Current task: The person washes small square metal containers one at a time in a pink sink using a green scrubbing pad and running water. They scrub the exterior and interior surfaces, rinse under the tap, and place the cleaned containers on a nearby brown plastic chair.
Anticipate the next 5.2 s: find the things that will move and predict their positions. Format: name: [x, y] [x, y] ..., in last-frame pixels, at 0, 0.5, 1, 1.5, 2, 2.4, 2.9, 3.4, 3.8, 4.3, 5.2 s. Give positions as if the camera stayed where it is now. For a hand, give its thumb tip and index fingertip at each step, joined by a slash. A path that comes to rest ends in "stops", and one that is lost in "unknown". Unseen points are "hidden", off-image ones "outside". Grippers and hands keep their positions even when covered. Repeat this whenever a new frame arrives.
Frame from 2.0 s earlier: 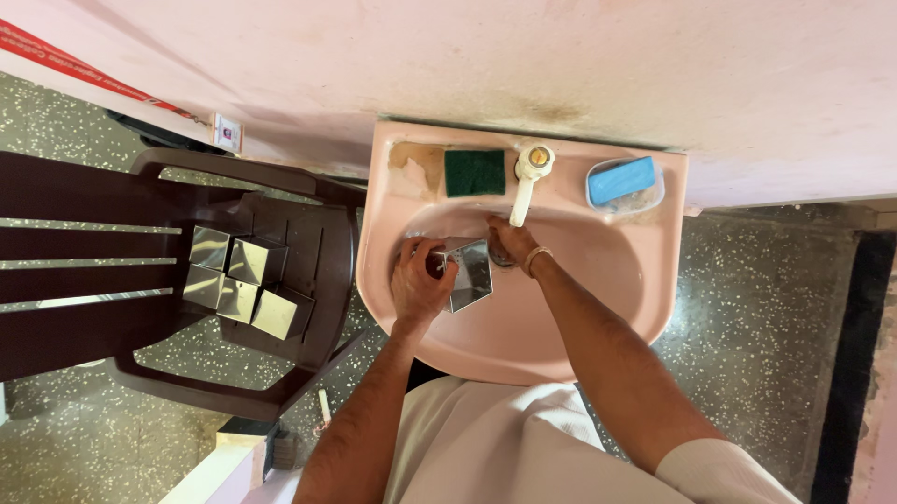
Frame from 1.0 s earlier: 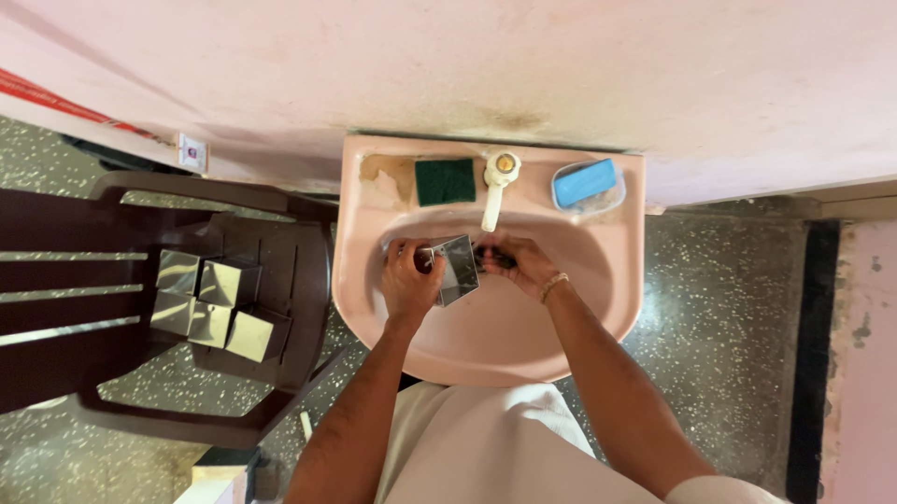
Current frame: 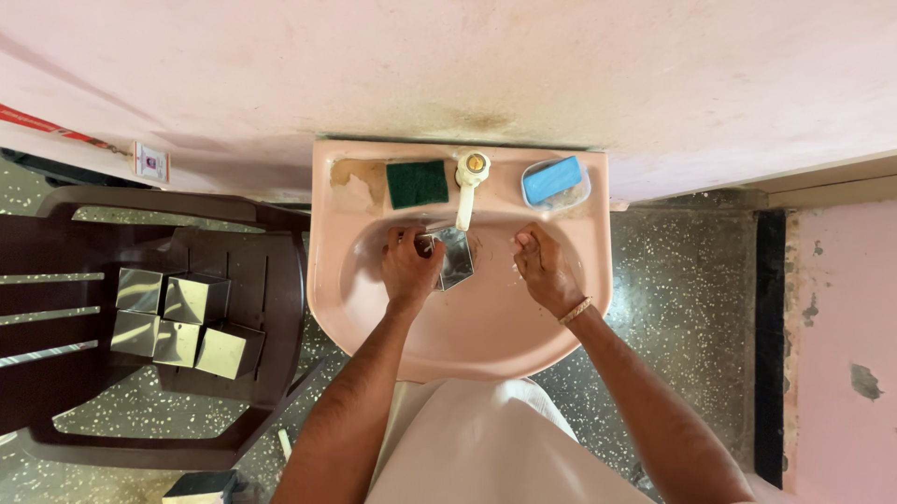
square steel container: [450, 258] [452, 259] [456, 264] [460, 262] [461, 281] [496, 280] [463, 268] [459, 262] [478, 270] [446, 260] [441, 266]
worn dark green scrubbing pad: [530, 260] [560, 267] [564, 238] [579, 233] stops
left hand: [438, 244]/[424, 232] [439, 244]/[424, 236] [438, 246]/[428, 240] [438, 244]/[439, 239] [446, 237]/[460, 246] [461, 232]/[475, 239] [450, 235]/[453, 250] [432, 229]/[439, 242] [450, 249]/[460, 253] [431, 248]/[419, 239] [427, 252]/[420, 251]
right hand: [523, 232]/[520, 253] [574, 247]/[559, 257] [567, 250]/[561, 237] [509, 287]/[517, 251] [474, 263]/[474, 269] [514, 269]/[507, 276] [486, 255]/[479, 261] [477, 248]/[475, 257] [497, 265]/[495, 263] [464, 241]/[459, 243] [461, 231]/[453, 241]

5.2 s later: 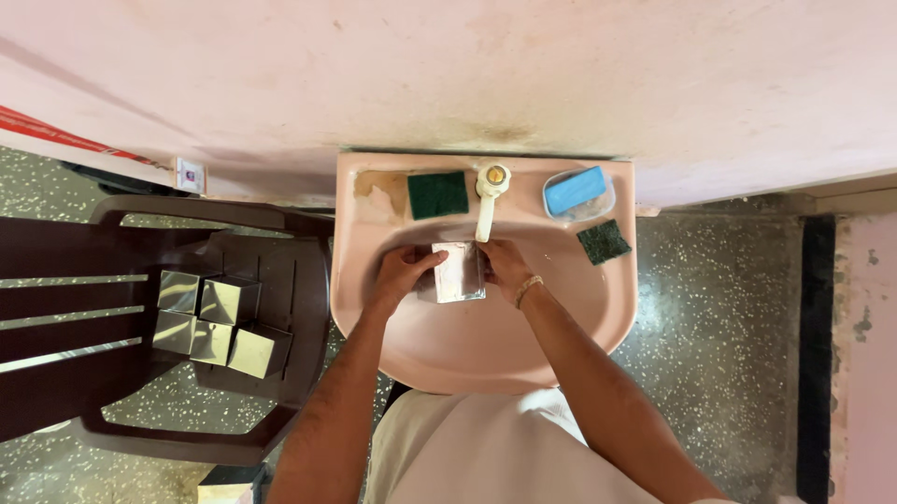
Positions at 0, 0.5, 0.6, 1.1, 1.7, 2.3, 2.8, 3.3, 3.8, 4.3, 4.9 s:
square steel container: [458, 272] [488, 273] [499, 275] [456, 271] [493, 277] [472, 281] [470, 280] [461, 270] [479, 268] [466, 275] [467, 288]
left hand: [445, 258]/[438, 256] [469, 248]/[474, 248] [481, 246]/[487, 246] [439, 251]/[436, 242] [489, 276]/[476, 255] [472, 247]/[459, 274] [449, 237]/[457, 269] [454, 243]/[451, 241] [470, 242]/[470, 237] [456, 246]/[458, 242] [465, 265]/[446, 234]
right hand: [479, 237]/[471, 246] [511, 240]/[508, 258] [523, 241]/[522, 263] [484, 243]/[475, 254] [528, 257]/[520, 264] [494, 259]/[505, 242] [490, 256]/[484, 250] [485, 246]/[475, 245] [504, 243]/[494, 242] [482, 251]/[474, 243] [461, 246]/[447, 241]

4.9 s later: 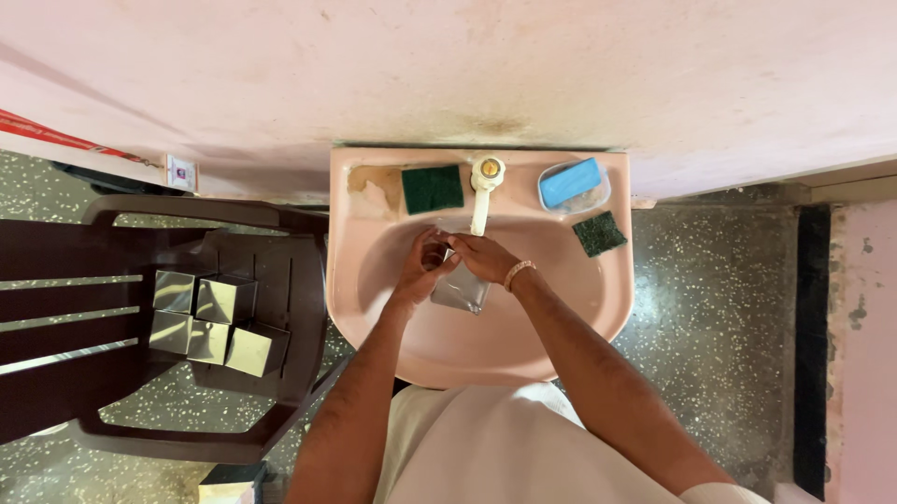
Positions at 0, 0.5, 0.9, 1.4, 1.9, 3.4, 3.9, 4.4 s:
square steel container: [461, 283] [457, 274] [483, 278] [473, 275] [475, 269] [463, 272] [479, 269] [442, 262]
left hand: [458, 260]/[438, 229] [453, 248]/[446, 239] [475, 238]/[482, 240] [456, 249]/[460, 235] [464, 227]/[454, 240] [444, 246]/[445, 244] [452, 231]/[464, 253] [413, 234]/[429, 250]
right hand: [454, 240]/[439, 236] [471, 238]/[457, 243] [490, 245]/[484, 246] [492, 231]/[482, 230] [478, 287]/[487, 287] [487, 238]/[474, 247] [504, 247]/[499, 258] [466, 239]/[459, 250]

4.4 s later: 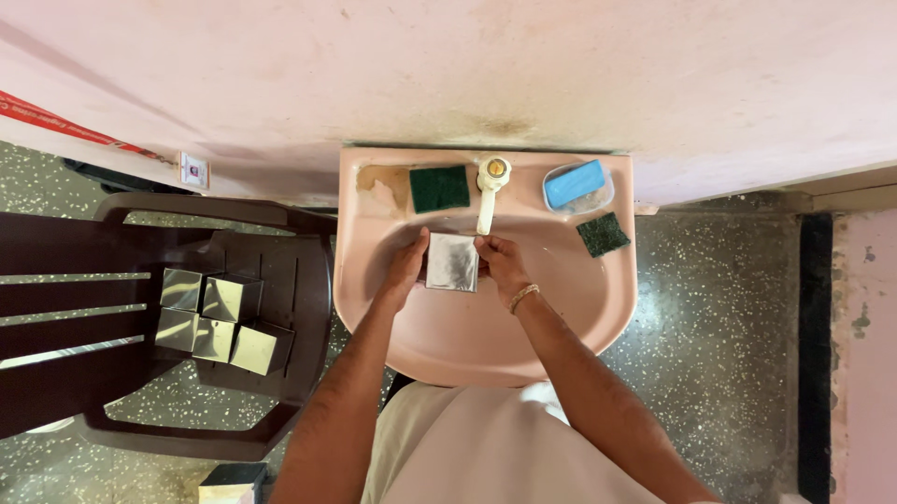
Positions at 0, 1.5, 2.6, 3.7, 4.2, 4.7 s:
square steel container: [453, 262] [486, 264] [474, 276] [480, 270] [479, 263] [473, 287]
left hand: [425, 233]/[440, 249] [465, 242]/[465, 261] [434, 240]/[434, 261] [470, 245]/[465, 253] [468, 241]/[460, 243] [444, 245]/[446, 266]
right hand: [477, 240]/[469, 250] [481, 274]/[470, 259] [480, 295]/[476, 293] [512, 307]/[498, 305] [481, 295]/[483, 283] [505, 271]/[494, 281]

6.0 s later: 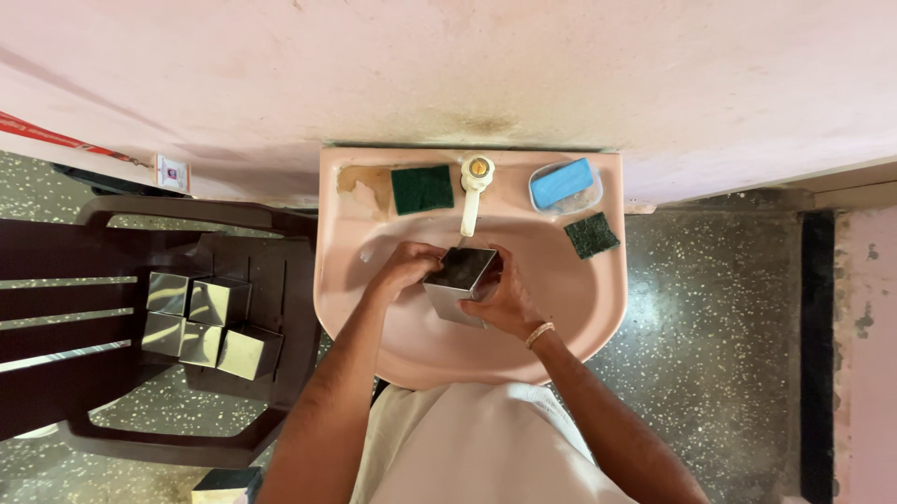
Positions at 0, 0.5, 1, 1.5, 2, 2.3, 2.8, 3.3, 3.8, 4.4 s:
square steel container: [460, 283] [461, 276] [467, 275] [470, 280] [472, 274] [476, 283] [480, 280] [475, 282] [470, 278] [474, 274]
left hand: [441, 266]/[445, 255] [456, 256]/[452, 243] [451, 251]/[457, 247] [451, 250]/[444, 252] [445, 246]/[442, 248] [445, 248]/[449, 250] [448, 270]/[450, 266] [460, 258]/[446, 263] [443, 277]/[454, 251] [444, 253]/[446, 254]
right hand: [461, 304]/[497, 243] [469, 305]/[490, 236] [476, 304]/[493, 236] [490, 271]/[486, 246] [479, 279]/[502, 252] [492, 273]/[485, 257] [500, 267]/[498, 262] [502, 258]/[493, 262] [507, 248]/[499, 256] [493, 274]/[492, 254]

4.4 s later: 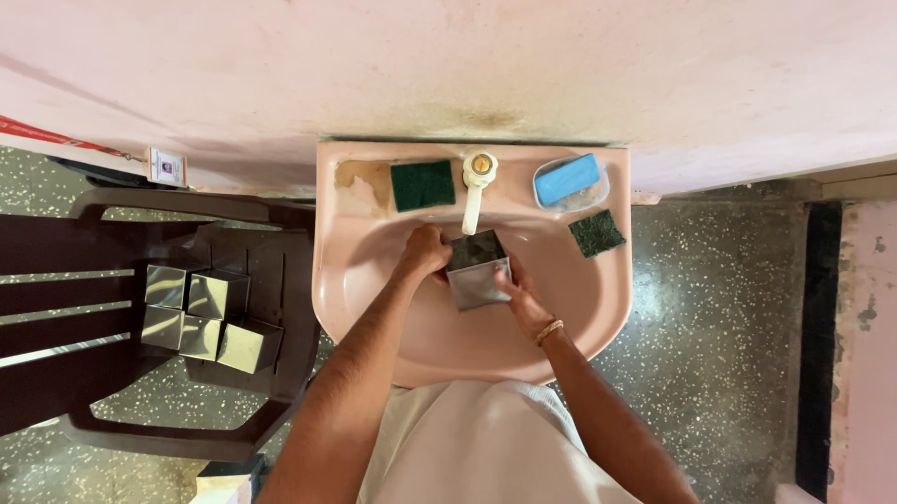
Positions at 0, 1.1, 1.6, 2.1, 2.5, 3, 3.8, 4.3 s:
square steel container: [478, 272] [458, 268] [474, 273] [472, 260] [472, 263] [478, 262] [472, 266] [481, 261]
left hand: [447, 250]/[450, 250] [438, 236]/[448, 237] [457, 253]/[455, 234] [449, 246]/[448, 236] [448, 248]/[448, 239] [452, 243]/[453, 233] [455, 247]/[453, 232] [463, 261]/[455, 235]
right hand: [498, 274]/[497, 252] [495, 272]/[481, 257] [450, 280]/[448, 275] [443, 259]/[448, 258] [442, 268]/[452, 262] [451, 250]/[448, 258] [466, 247]/[459, 243] [454, 260]/[459, 259]

